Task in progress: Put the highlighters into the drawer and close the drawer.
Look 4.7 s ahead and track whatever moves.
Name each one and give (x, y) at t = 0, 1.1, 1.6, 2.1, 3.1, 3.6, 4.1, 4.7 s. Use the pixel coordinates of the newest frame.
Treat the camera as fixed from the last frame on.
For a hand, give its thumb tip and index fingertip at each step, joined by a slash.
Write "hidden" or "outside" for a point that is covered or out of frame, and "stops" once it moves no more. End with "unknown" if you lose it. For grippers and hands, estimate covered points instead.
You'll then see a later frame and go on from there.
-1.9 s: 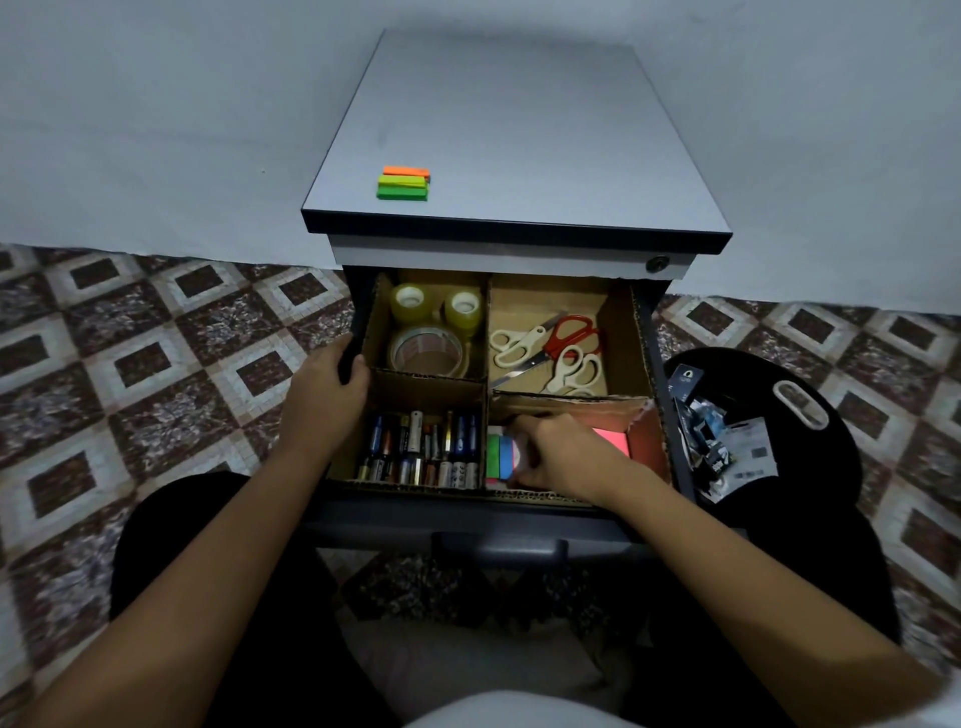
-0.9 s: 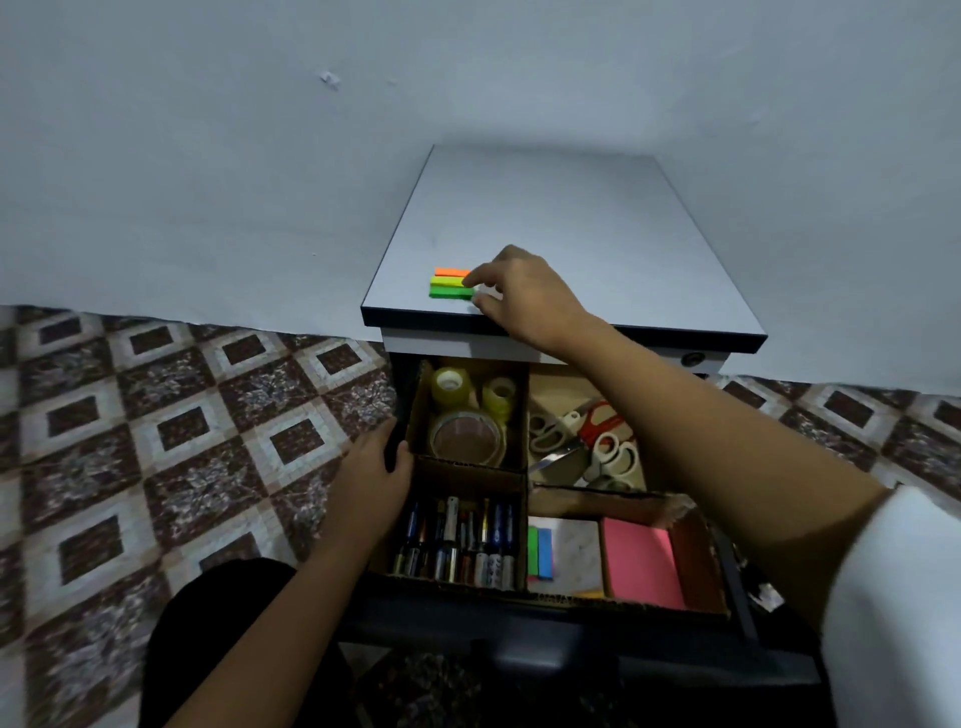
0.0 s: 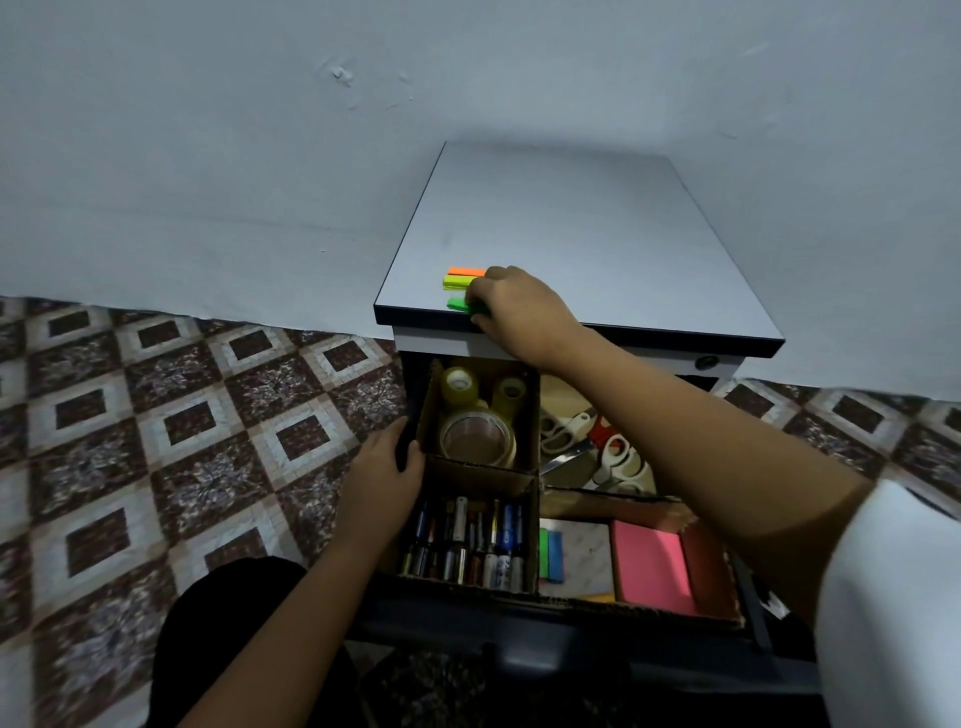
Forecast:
green highlighter strip: (463, 305) (578, 543) (573, 551) stops
right hand: (475, 308)/(474, 292) (581, 543)/(581, 544) (576, 540)/(585, 557) (584, 553)/(579, 566) (567, 571)/(563, 528) (564, 573)/(558, 520) (533, 413)/(527, 404) (476, 287)/(461, 268)

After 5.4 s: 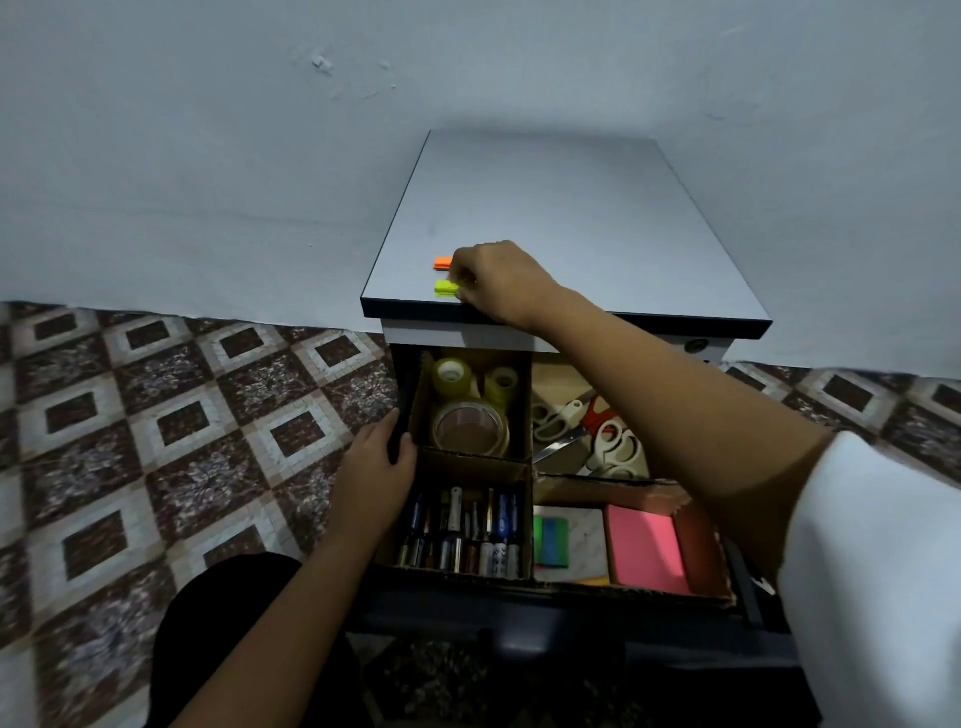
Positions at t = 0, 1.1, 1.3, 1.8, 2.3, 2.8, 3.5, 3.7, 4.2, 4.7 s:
yellow highlighter strip: (451, 287) (542, 358) (584, 461) (586, 522) (582, 529) (580, 537) stops
right hand: (462, 284)/(460, 274) (534, 375)/(539, 365) (580, 475)/(584, 468) (576, 534)/(584, 539) (583, 540)/(587, 547) (594, 534)/(594, 545) (594, 536)/(587, 550) (588, 532)/(582, 536) (573, 560)/(561, 504) (573, 558)/(563, 503)

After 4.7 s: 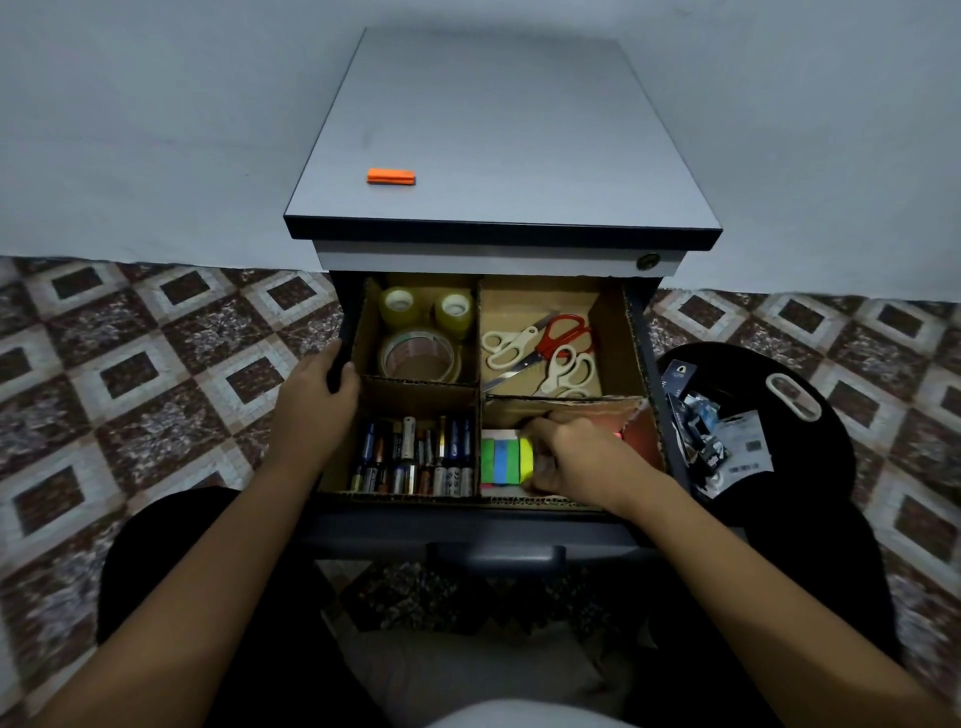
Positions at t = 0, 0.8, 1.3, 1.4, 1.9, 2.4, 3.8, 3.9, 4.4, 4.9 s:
yellow highlighter strip: (526, 459) (525, 459) (528, 455) (530, 455) (545, 458) stops
right hand: (523, 476)/(515, 425) (518, 474)/(514, 426) (525, 475)/(518, 426) (523, 476)/(519, 427) (537, 477)/(527, 424) (537, 475)/(528, 419) (525, 482)/(520, 430) (523, 482)/(519, 428) (474, 279)/(466, 270) (405, 156)/(426, 177)

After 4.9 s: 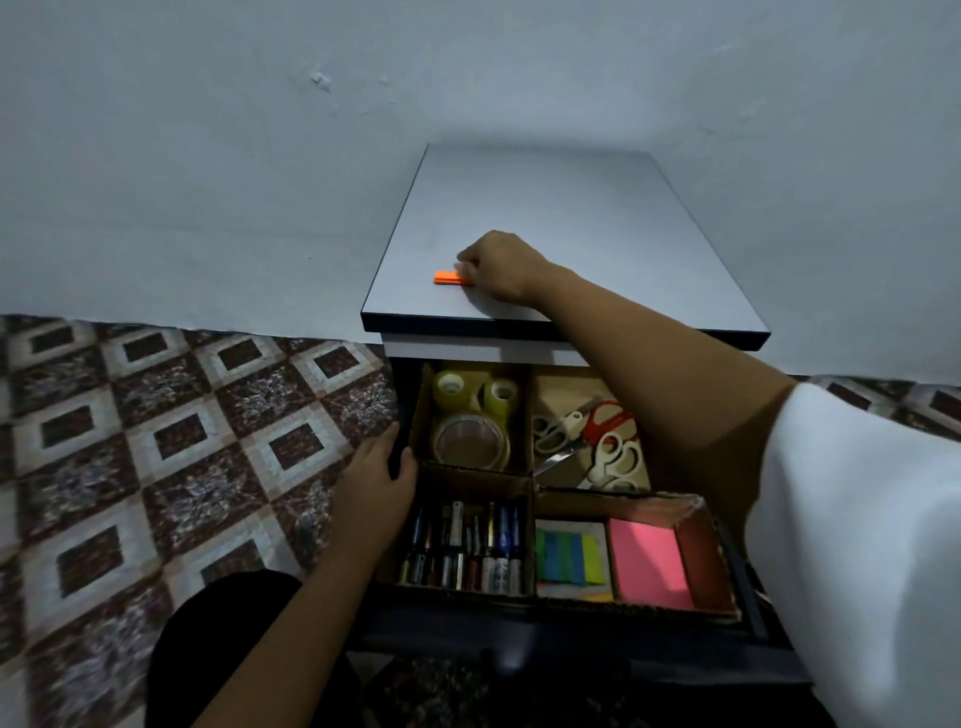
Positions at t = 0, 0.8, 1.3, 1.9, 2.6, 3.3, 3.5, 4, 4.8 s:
orange highlighter strips: (453, 278) (453, 286) (538, 388) (557, 536) (542, 549) stops
right hand: (470, 261)/(490, 281) (468, 289)/(469, 278) (534, 407)/(536, 393) (552, 546)/(559, 552) (546, 530)/(543, 537) (543, 538)/(536, 545) (547, 535)/(547, 548) (567, 538)/(569, 549) (559, 539)/(556, 545)

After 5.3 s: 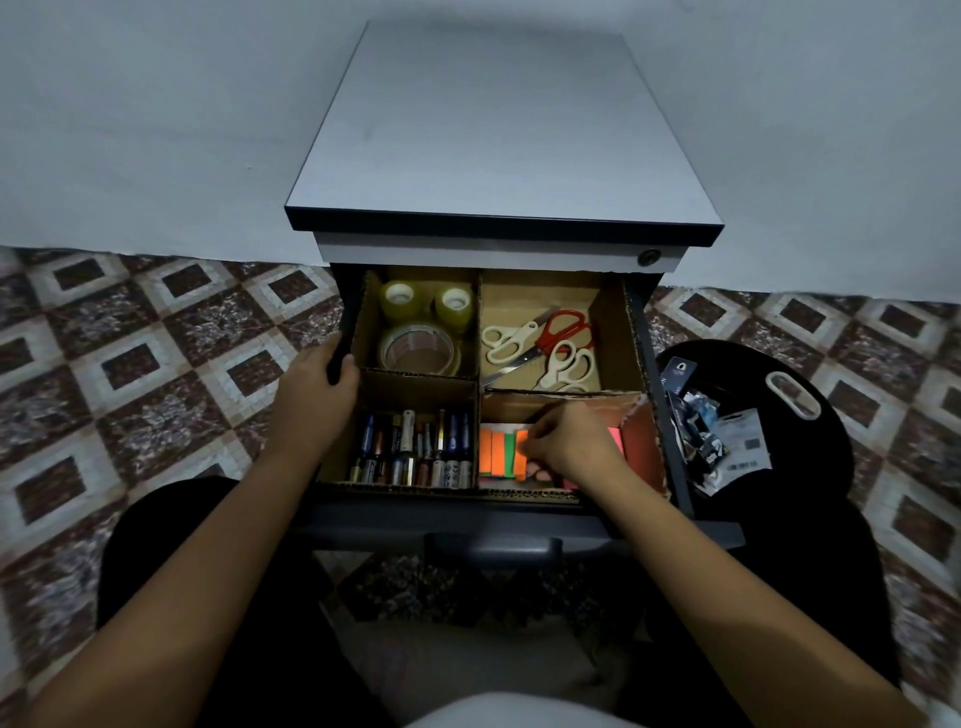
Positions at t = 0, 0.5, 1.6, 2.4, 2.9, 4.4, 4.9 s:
right hand: (524, 446)/(523, 449) (517, 443)/(515, 445) (500, 466)/(504, 419) (493, 462)/(499, 415) (482, 460)/(490, 421) (524, 467)/(525, 416) (524, 464)/(522, 415)

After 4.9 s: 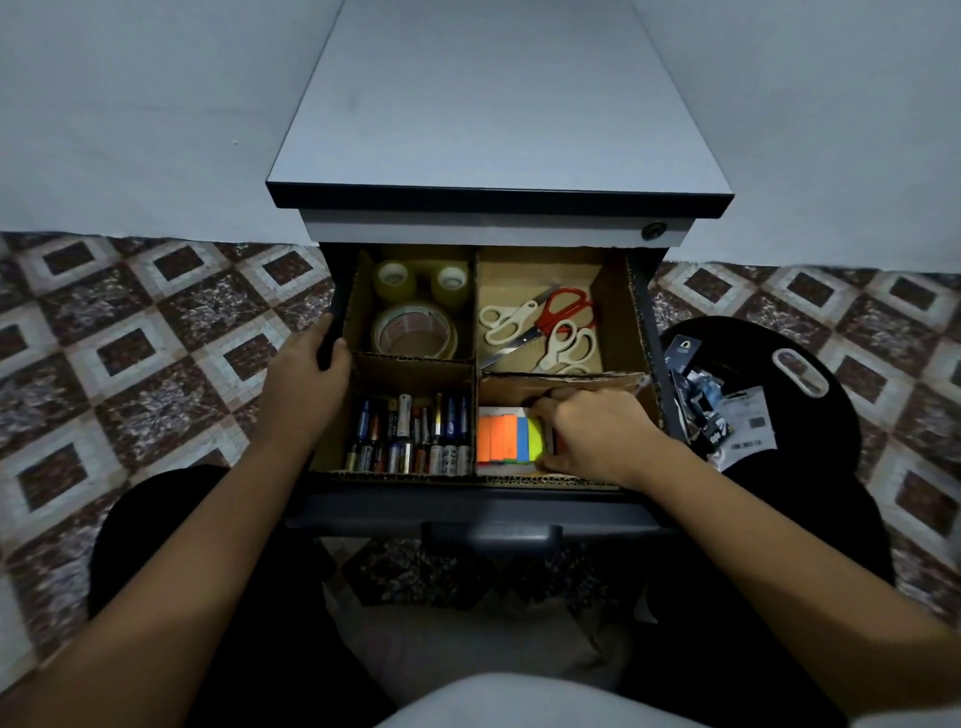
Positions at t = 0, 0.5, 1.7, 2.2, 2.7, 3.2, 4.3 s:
left hand: (342, 336)/(324, 310) (340, 336)/(325, 309) (342, 337)/(324, 311) (341, 337)/(323, 311) (340, 337)/(323, 311) (340, 336)/(322, 310) (398, 520)/(430, 457)
right hand: (524, 449)/(522, 398) (529, 453)/(536, 398) (542, 435)/(540, 418) (538, 417)/(538, 414) (539, 441)/(533, 440) (539, 430)/(536, 434) (565, 521)/(548, 452)

